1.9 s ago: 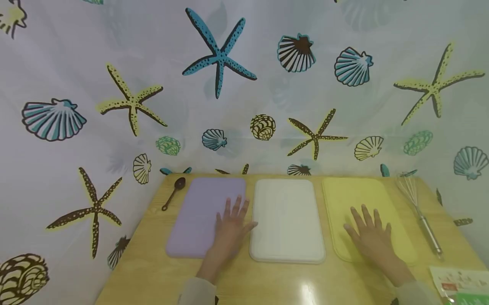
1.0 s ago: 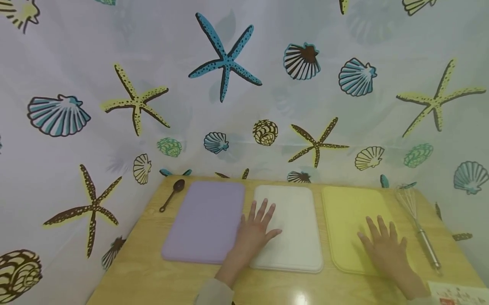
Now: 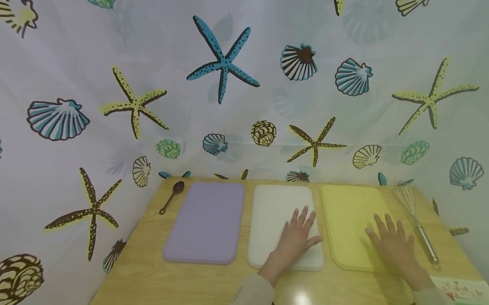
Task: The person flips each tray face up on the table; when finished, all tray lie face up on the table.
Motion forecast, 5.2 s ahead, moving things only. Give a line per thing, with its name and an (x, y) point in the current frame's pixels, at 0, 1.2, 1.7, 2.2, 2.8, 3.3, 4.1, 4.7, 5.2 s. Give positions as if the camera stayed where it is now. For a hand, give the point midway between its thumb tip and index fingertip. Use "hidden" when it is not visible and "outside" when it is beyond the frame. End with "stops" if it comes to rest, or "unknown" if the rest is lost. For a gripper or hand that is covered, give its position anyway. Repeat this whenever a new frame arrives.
left hand: (298, 217) (324, 228) (329, 232) (330, 235) (329, 235) stops
right hand: (346, 216) (351, 216) (352, 216) (353, 216) (354, 217) (355, 215) (360, 213) (371, 209) (375, 207)

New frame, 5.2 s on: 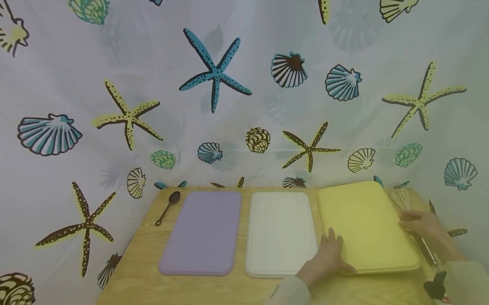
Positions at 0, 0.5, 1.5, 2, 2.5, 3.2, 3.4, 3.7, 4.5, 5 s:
yellow tray: (364, 226) (366, 222) (366, 217) (364, 214) (363, 213) (355, 209) (353, 209) (349, 209) (340, 209) (332, 211)
left hand: (326, 243) (326, 243) (325, 242) (326, 244) (328, 244) (329, 239) (332, 236) (332, 231) (327, 211) (323, 215)
right hand: (372, 210) (371, 207) (365, 194) (361, 189) (354, 186) (339, 181) (336, 181) (330, 181) (315, 183) (306, 186)

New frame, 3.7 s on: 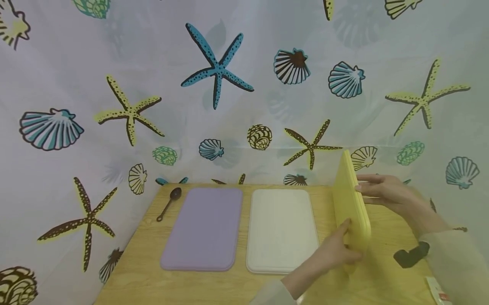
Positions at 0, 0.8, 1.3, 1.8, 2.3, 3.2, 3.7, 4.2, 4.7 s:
yellow tray: (350, 207) (341, 207) (334, 209) (334, 214) (337, 218) (337, 221) (338, 223) (339, 223) (343, 223)
left hand: (333, 228) (328, 208) (324, 212) (318, 218) (312, 220) (305, 220) (296, 223) (291, 224) (291, 227)
right hand: (332, 178) (316, 181) (307, 183) (302, 187) (327, 205) (332, 223) (337, 223) (341, 221) (345, 219)

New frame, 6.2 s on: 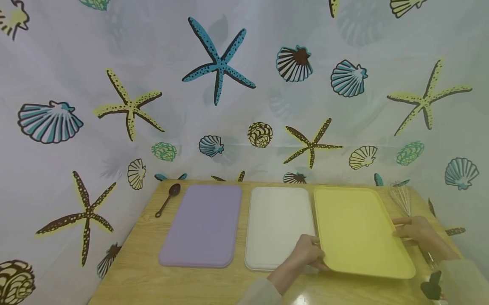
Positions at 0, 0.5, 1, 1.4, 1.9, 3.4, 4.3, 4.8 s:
left hand: (301, 240) (301, 246) (286, 236) (273, 233) (262, 226) (245, 218) stops
right hand: (366, 219) (368, 218) (368, 215) (368, 219) (361, 214) (282, 216) stops

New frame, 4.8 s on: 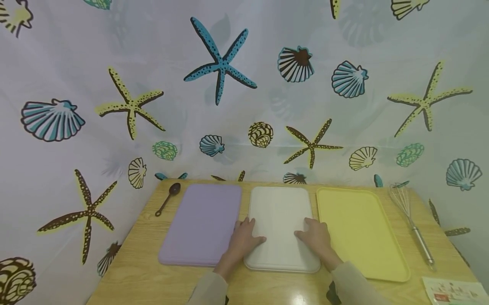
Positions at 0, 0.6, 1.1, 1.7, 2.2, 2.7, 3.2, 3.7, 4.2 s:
white tray: (281, 228) (281, 226) (282, 224) (281, 224) (280, 222) (280, 219) (281, 218) (279, 216) (278, 213)
left hand: (246, 220) (245, 220) (243, 218) (241, 218) (240, 219) (242, 226) (248, 236) (247, 241) (249, 242)
right hand: (283, 219) (287, 216) (289, 214) (290, 211) (288, 205) (285, 201) (284, 196) (280, 194) (274, 187)

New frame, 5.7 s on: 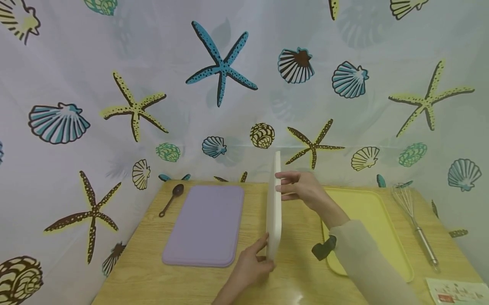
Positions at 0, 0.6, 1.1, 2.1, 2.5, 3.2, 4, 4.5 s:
white tray: (274, 208) (273, 209) (270, 211) (269, 215) (270, 217) (269, 218) (274, 223) (278, 228)
left hand: (256, 238) (258, 226) (249, 213) (243, 217) (237, 216) (230, 212) stops
right hand: (260, 179) (256, 180) (248, 180) (260, 183) (275, 215) (275, 219) (284, 219) (289, 220)

